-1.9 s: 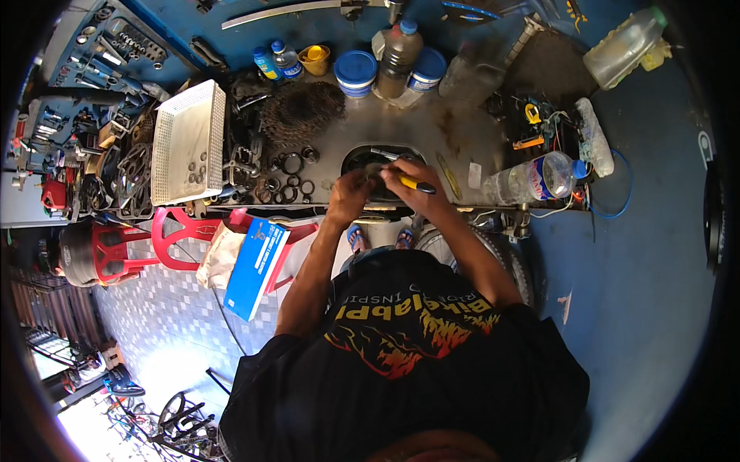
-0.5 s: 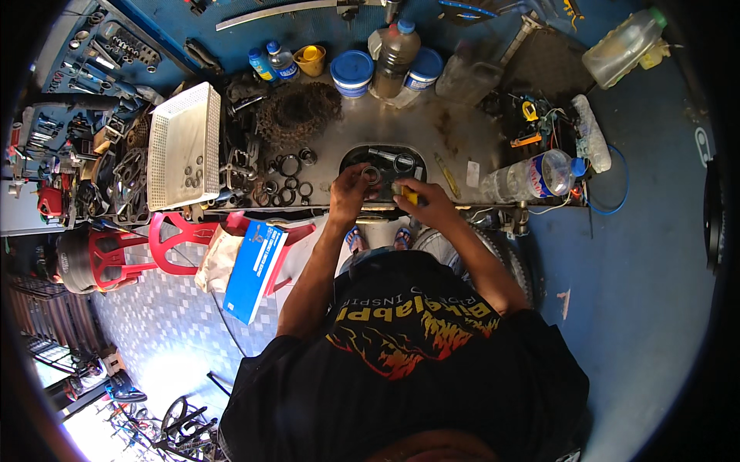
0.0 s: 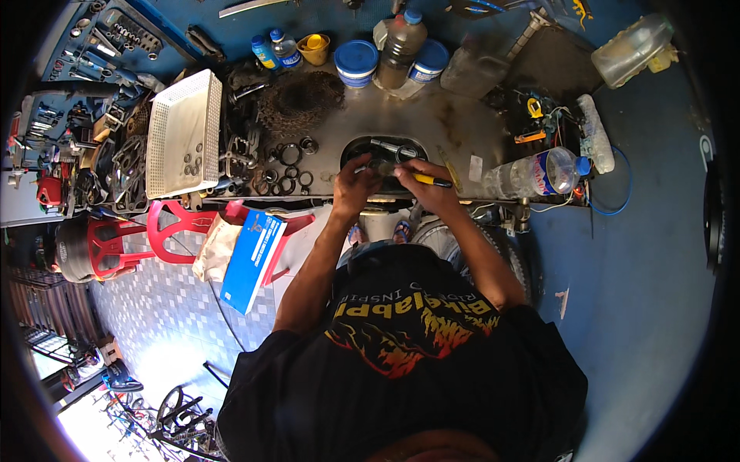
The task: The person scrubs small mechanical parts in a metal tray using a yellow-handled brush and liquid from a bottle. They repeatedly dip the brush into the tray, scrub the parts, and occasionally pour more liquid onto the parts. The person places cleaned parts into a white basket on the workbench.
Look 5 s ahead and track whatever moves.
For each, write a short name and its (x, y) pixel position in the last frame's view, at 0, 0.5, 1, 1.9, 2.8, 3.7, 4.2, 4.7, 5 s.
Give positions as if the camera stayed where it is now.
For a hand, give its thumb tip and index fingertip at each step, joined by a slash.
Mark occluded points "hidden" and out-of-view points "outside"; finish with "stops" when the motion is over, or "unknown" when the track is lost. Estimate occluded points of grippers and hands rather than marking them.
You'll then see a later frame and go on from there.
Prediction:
yellow-handled brush: (417, 177) (415, 182) (422, 177) (409, 171) (415, 167) (442, 177) (441, 179) (428, 180) (418, 182)
metal bearing ring: (365, 169) (372, 174) (374, 172) (375, 166) (374, 155) hidden hidden hidden (384, 165)
left hand: (369, 169)/(370, 156) (365, 168)/(369, 164) (369, 164)/(375, 163) (372, 169)/(376, 160) (371, 163)/(372, 153) (385, 184)/(389, 181) (390, 181)/(388, 173) (392, 183)/(393, 165) (386, 167)/(381, 156)
right hand: (396, 173)/(399, 171) (396, 186)/(399, 175) (405, 180)/(410, 168) (389, 173)/(396, 170) (400, 154)/(404, 164) (427, 166)/(427, 177) (425, 167)/(426, 178) (411, 175)/(413, 173) (404, 183)/(404, 175)

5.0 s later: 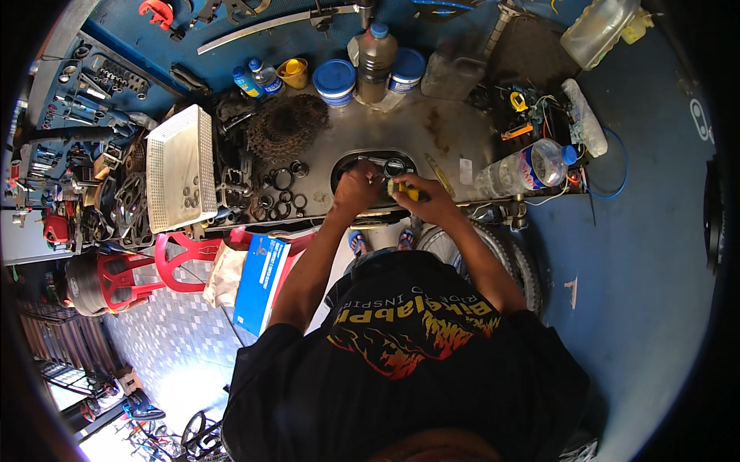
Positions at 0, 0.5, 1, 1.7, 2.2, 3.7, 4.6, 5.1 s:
yellow-handled brush: (409, 192) (389, 175) (408, 169) (405, 183) (404, 183) (406, 174) (423, 191) (438, 191)
metal bearing ring: (376, 179) (358, 173) (363, 168) (366, 171) (370, 179) (363, 168) (367, 180) (366, 134)
left hand: (378, 181)/(372, 170) (360, 178)/(360, 167) (360, 169)/(361, 158) (355, 169)/(359, 162) (361, 172)/(368, 173) (360, 167)/(364, 159) (368, 181)/(364, 183) (364, 151)/(360, 142)
right hand: (395, 195)/(395, 187) (370, 176)/(370, 170) (386, 162)/(392, 166) (389, 186)/(389, 175) (389, 188)/(387, 179) (385, 172)/(389, 174) (410, 190)/(411, 182) (424, 189)/(427, 182)

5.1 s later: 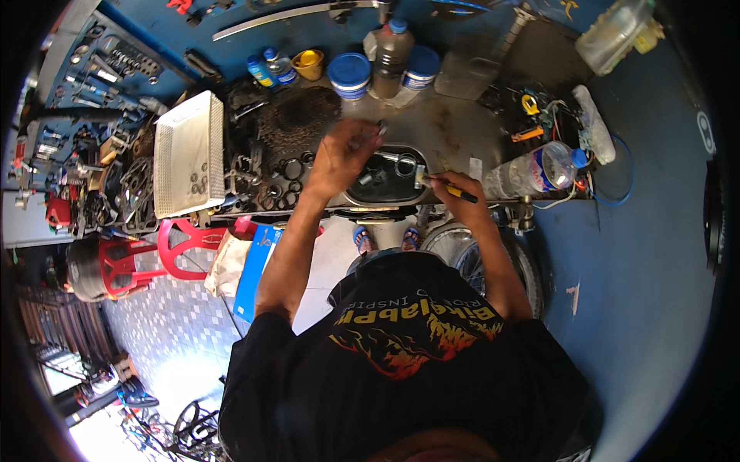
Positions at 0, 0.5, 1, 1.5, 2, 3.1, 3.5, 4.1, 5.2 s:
yellow-handled brush: (447, 188) (452, 190) (455, 188) (456, 189) (464, 185) (461, 191) (449, 190) (461, 199) (469, 204)
metal bearing ring: (379, 128) (400, 159) (179, 139) (196, 151) (196, 151) (198, 150) (187, 142) (323, 142) hidden
left hand: (377, 144)/(373, 135) (400, 166)/(396, 161) (182, 141)/(178, 141) (168, 129)/(165, 124) (362, 155)/(362, 143) (197, 147)/(196, 149) (177, 142)/(190, 143) (328, 146)/(328, 151) (396, 193)/(395, 188)
right hand: (434, 186)/(437, 179) (438, 186)/(439, 183) (443, 184)/(443, 181) (440, 183)/(440, 181) (448, 176)/(447, 171) (445, 183)/(447, 179) (430, 183)/(431, 178) (446, 193)/(445, 187) (452, 196)/(452, 191)

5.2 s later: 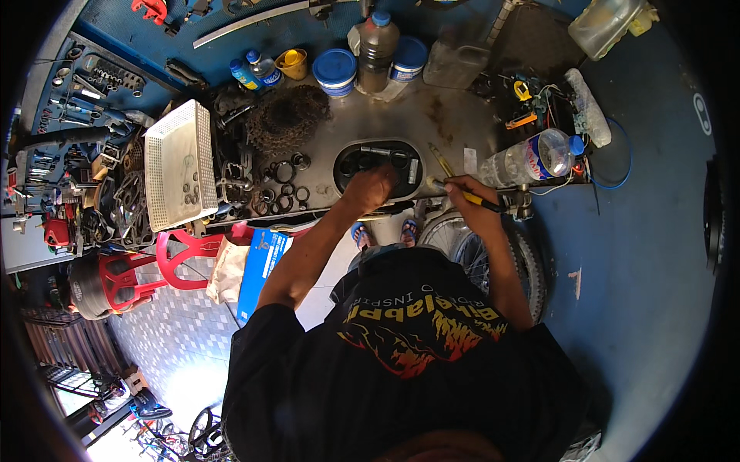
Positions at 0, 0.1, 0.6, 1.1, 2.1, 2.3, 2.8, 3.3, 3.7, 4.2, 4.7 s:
metal bearing ring: hidden hidden (389, 177) hidden hidden (384, 179) (383, 179) (375, 175) (373, 171) (366, 159) (388, 155)
left hand: (391, 188)/(390, 183) (389, 186)/(387, 178) (386, 189)/(389, 182) (381, 183)/(382, 175) (380, 184)/(384, 178) (380, 189)/(382, 183) (378, 190)/(382, 179) (378, 164)/(375, 172) (374, 172)/(374, 168) (352, 152)/(358, 159) (395, 173)/(389, 158)

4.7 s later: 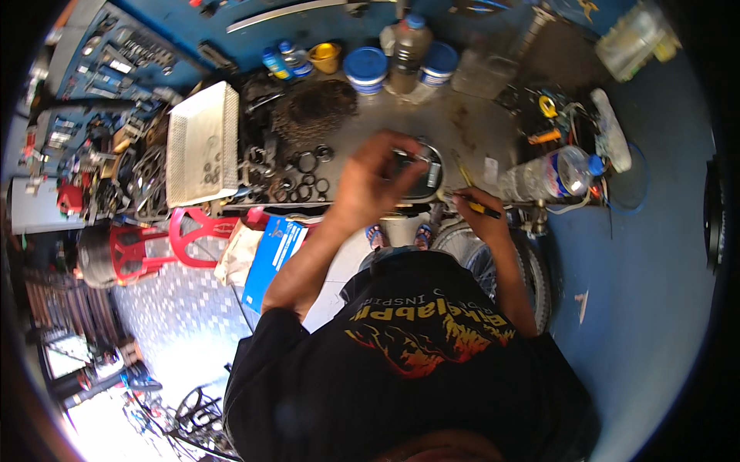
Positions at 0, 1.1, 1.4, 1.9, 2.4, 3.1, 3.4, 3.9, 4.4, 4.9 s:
yellow-handled brush: (472, 204) (464, 197) (463, 190) (478, 194) (449, 196) (440, 165) (446, 167) (435, 178) (432, 187) (435, 187)
metal bearing ring: (410, 156) (203, 132) (214, 137) stops
metal bearing ring: (420, 164) (420, 164) (420, 164) (416, 165) (388, 151) (394, 161) (400, 160) (403, 168) (399, 171) (393, 161)
left hand: (416, 174)/(412, 158) (217, 130)/(204, 127) (327, 149)/(318, 134) (408, 179)/(412, 170) (392, 145)/(393, 149) (393, 166)/(396, 157) (399, 162)/(401, 151) (394, 160)/(401, 159) (392, 155)/(397, 165) (395, 164)/(397, 161)
right hand: (455, 200)/(458, 194) (448, 191)/(450, 187) (448, 185)/(448, 180) (460, 184)/(462, 175) (436, 195)/(438, 185) (420, 152)/(422, 159) (431, 151)/(432, 160) (421, 173)/(426, 171) (422, 183)/(427, 174) (421, 186)/(428, 181)

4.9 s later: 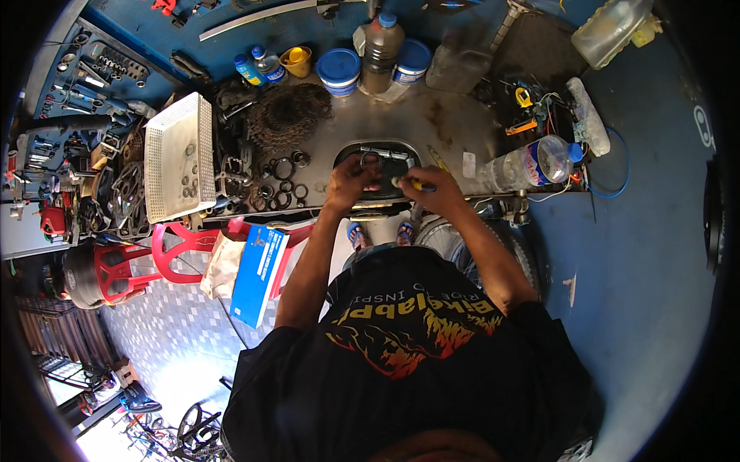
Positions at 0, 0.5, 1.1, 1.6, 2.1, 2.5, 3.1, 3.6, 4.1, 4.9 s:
yellow-handled brush: (414, 185) (407, 162) (419, 155) (417, 163) (413, 182) (403, 162) (409, 164) (412, 169) (418, 169) (423, 173)
right hand: (400, 185)/(407, 179) (392, 157)/(397, 158) (403, 145)/(409, 154) (400, 151)/(401, 160) (403, 184)/(408, 176) (385, 167)/(386, 159) (395, 162)/(398, 156) (396, 167)/(400, 159) (397, 167)/(404, 175) (401, 175)/(406, 171)

